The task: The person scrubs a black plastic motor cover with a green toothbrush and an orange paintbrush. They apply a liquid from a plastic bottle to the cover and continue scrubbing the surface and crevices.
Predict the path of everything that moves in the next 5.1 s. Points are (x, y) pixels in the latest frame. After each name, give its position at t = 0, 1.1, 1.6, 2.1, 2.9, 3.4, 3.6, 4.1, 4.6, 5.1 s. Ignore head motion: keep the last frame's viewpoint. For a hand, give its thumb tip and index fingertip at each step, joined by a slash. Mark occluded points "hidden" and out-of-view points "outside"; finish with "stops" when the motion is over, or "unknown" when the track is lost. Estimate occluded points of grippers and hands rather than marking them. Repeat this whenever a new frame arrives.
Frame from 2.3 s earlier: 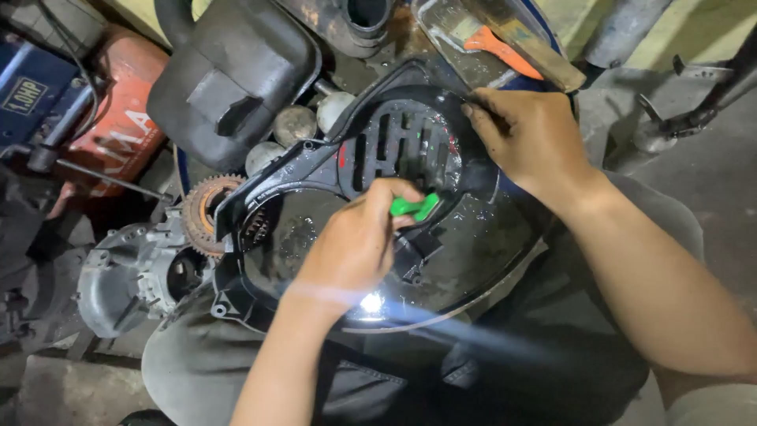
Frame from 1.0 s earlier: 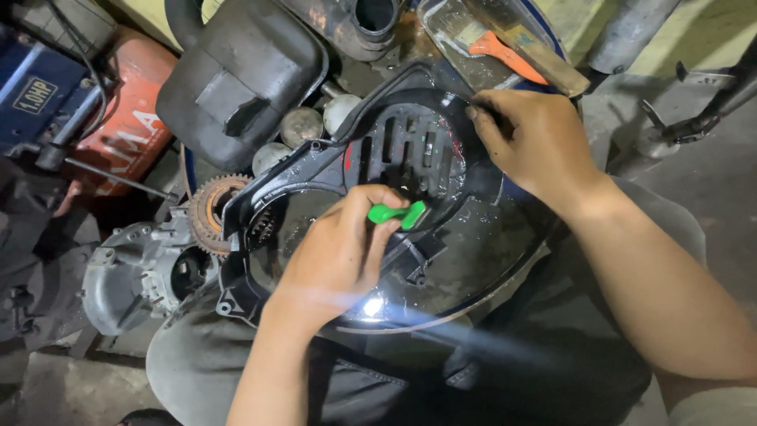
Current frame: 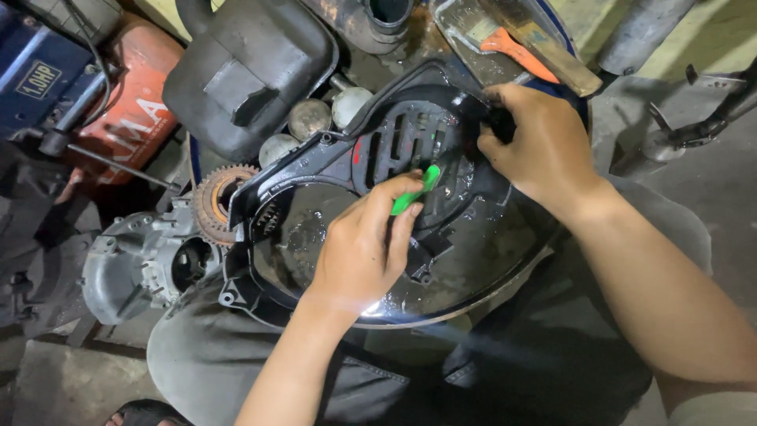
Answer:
green-handled paintbrush: (421, 186) (403, 171) (400, 160) (412, 159) (439, 176) (433, 189) (428, 185) (425, 161) (408, 152) (394, 164)
left hand: (414, 210)/(414, 185) (387, 197)/(383, 172) (378, 191)/(374, 163) (390, 193)/(390, 160) (414, 211)/(429, 175) (410, 217)/(421, 191) (403, 214)/(416, 189) (404, 198)/(410, 164) (389, 186)/(389, 155) (371, 185)/(368, 161)
right hand: (488, 136)/(484, 99) (492, 142)/(487, 107) (495, 122)/(490, 110) (503, 123)/(499, 127) (504, 116)/(502, 125) (480, 139)/(487, 107) (475, 127)/(480, 107) (496, 122)/(492, 118) (493, 120)/(489, 117) (480, 121)/(488, 106)

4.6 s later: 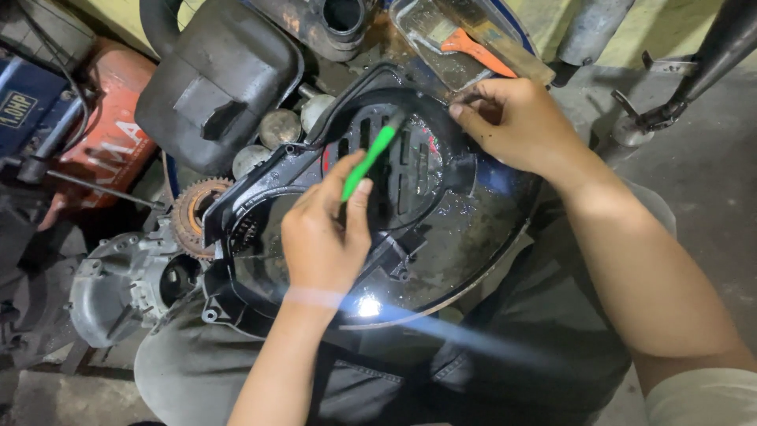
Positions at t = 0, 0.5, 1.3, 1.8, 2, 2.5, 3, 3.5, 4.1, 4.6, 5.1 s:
green-handled paintbrush: (375, 151) (362, 164) (358, 167) (418, 196) (407, 190) (400, 191) (350, 177) (350, 177) (352, 172) (410, 82) hidden
orange-handled paintbrush: (465, 44) (465, 44) (465, 44) (465, 44) (465, 44) (465, 44) (465, 44) (465, 44) (465, 43) (484, 23) (520, 3)
wooden-handled wire brush: (513, 51) (513, 51) (513, 51) (513, 51) (513, 51) (513, 51) (513, 51) (513, 51) (494, 22) (513, 30) (532, 38)
left hand: (359, 186)/(357, 155) (340, 186)/(336, 162) (342, 189)/(335, 163) (391, 228)/(410, 196) (380, 224)/(396, 190) (379, 223)/(388, 194) (303, 191)/(287, 171) (303, 192)/(282, 171) (314, 196)/(288, 181) (399, 103)/(396, 77) (455, 63)/(458, 57)
right hand: (461, 116)/(457, 112) (447, 117)/(454, 102) (474, 128)/(450, 98) (471, 115)/(459, 101) (470, 117)/(458, 103) (475, 103)/(464, 82) (483, 97)/(471, 78) (510, 96)/(515, 63) (519, 71)/(513, 54) (531, 22)/outside outside

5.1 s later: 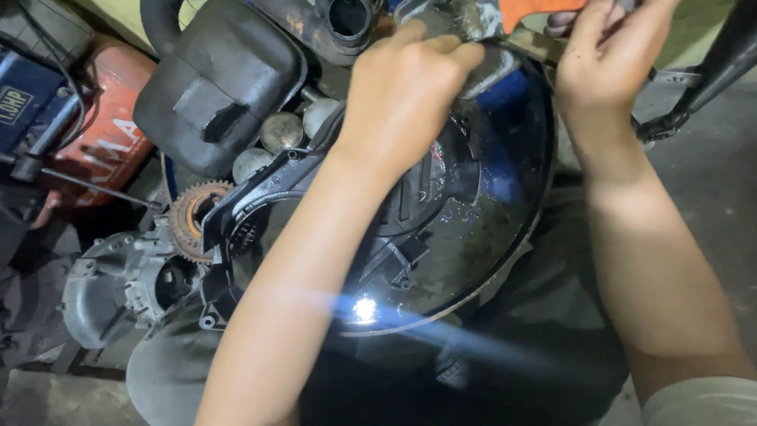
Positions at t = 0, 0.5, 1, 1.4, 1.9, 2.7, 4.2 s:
orange-handled paintbrush: (520, 9) (602, 6) (575, 15) (409, 109) (370, 201) (375, 176) (405, 174)
black plastic motor cover: (338, 195) (338, 195) (338, 195) (338, 195) (335, 189) (336, 189) (329, 172)
left hand: (456, 67)/(459, 61) (508, 73)/(499, 75) (512, 33)/(482, 11) (407, 127)/(410, 86) (385, 219)/(375, 185) (365, 202)/(363, 191) (362, 217)/(383, 180)
right hand: outside outside (611, 19)/outside (473, 197)/(472, 154) (447, 123)/(441, 80) (458, 118)/(449, 114) (463, 101)/(458, 101)

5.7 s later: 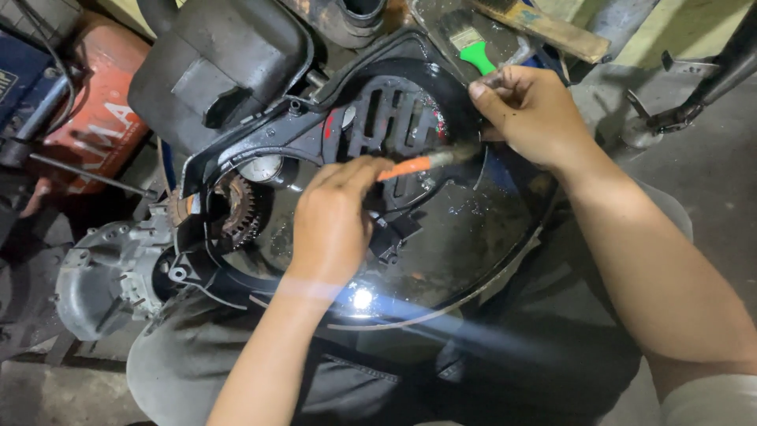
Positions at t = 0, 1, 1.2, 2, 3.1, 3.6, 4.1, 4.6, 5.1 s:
orange-handled paintbrush: (416, 164) (409, 159) (405, 139) (401, 178) (377, 165) (386, 158) (390, 130) (401, 134) (417, 150)
left hand: (362, 214)/(388, 165) (355, 204)/(372, 159) (352, 202)/(373, 145) (348, 211)/(373, 174) (331, 184)/(343, 210) (347, 174)/(359, 201) (370, 168)/(373, 144) (381, 177)/(388, 147) (396, 195)/(406, 155)
right hand: (478, 94)/(476, 100) (465, 114)/(469, 96) (472, 106)/(468, 93) (476, 102)/(476, 103) (472, 102)/(473, 106) (482, 99)/(472, 98) stops

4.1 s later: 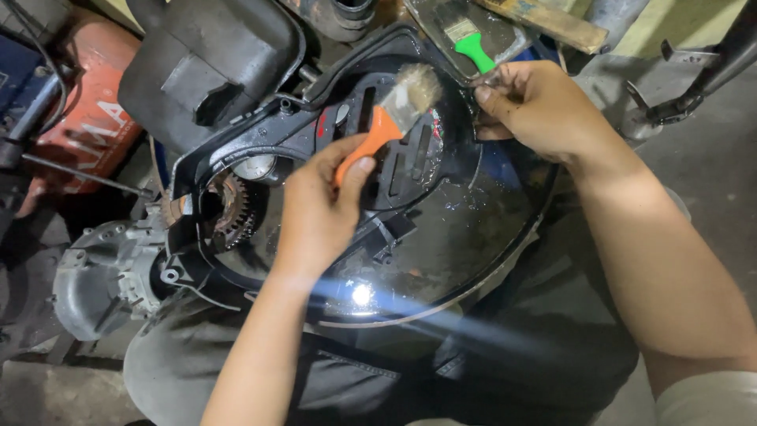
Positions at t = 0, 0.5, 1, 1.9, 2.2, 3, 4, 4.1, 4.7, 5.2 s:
orange-handled paintbrush: (386, 127) (396, 130) (414, 147) (360, 103) (438, 134) (395, 143) (413, 167) (408, 178) (403, 184) (400, 178)
left hand: (366, 166)/(368, 141) (376, 174)/(383, 144) (393, 193)/(401, 152) (339, 156)/(327, 142) (418, 178)/(417, 155) (376, 171)/(371, 144) (398, 186)/(392, 167) (396, 188)/(386, 167) (391, 195)/(378, 174) (388, 183)/(361, 155)
right hand: (482, 97)/(476, 98) (482, 99)/(478, 101) (482, 99)/(477, 98) (472, 106)/(470, 91) (475, 108)/(465, 91) (480, 93)/(467, 89) (474, 98)/(474, 92) (474, 93)/(476, 92) (470, 91)/(474, 95) (475, 91)/(460, 61)

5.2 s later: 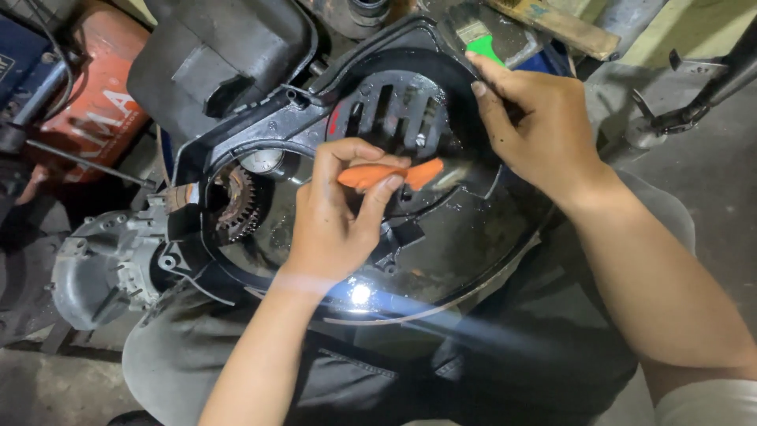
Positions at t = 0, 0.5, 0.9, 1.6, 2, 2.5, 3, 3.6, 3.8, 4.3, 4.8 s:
orange-handled paintbrush: (408, 176) (394, 192) (342, 181) (378, 185) (311, 173) (307, 174) (325, 182) (308, 220) (302, 242) (280, 240) (280, 238)
left hand: (396, 180)/(369, 152) (385, 190)/(355, 166) (330, 173)/(285, 141) (364, 178)/(327, 166) (300, 160)/(247, 136) (297, 166)/(248, 139) (311, 176)/(268, 145) (300, 217)/(265, 199) (295, 243)/(266, 218) (272, 242)/(237, 226) (268, 243)/(227, 239)
right hand: (486, 91)/(472, 60) (484, 95)/(466, 63) (482, 96)/(464, 71) (487, 97)/(467, 69) (488, 100)/(468, 69) (490, 104)/(471, 84) (491, 103)/(486, 109) (479, 103)/(479, 82) (474, 103)/(481, 104) (475, 101)/(476, 88) (475, 100)/(470, 62)

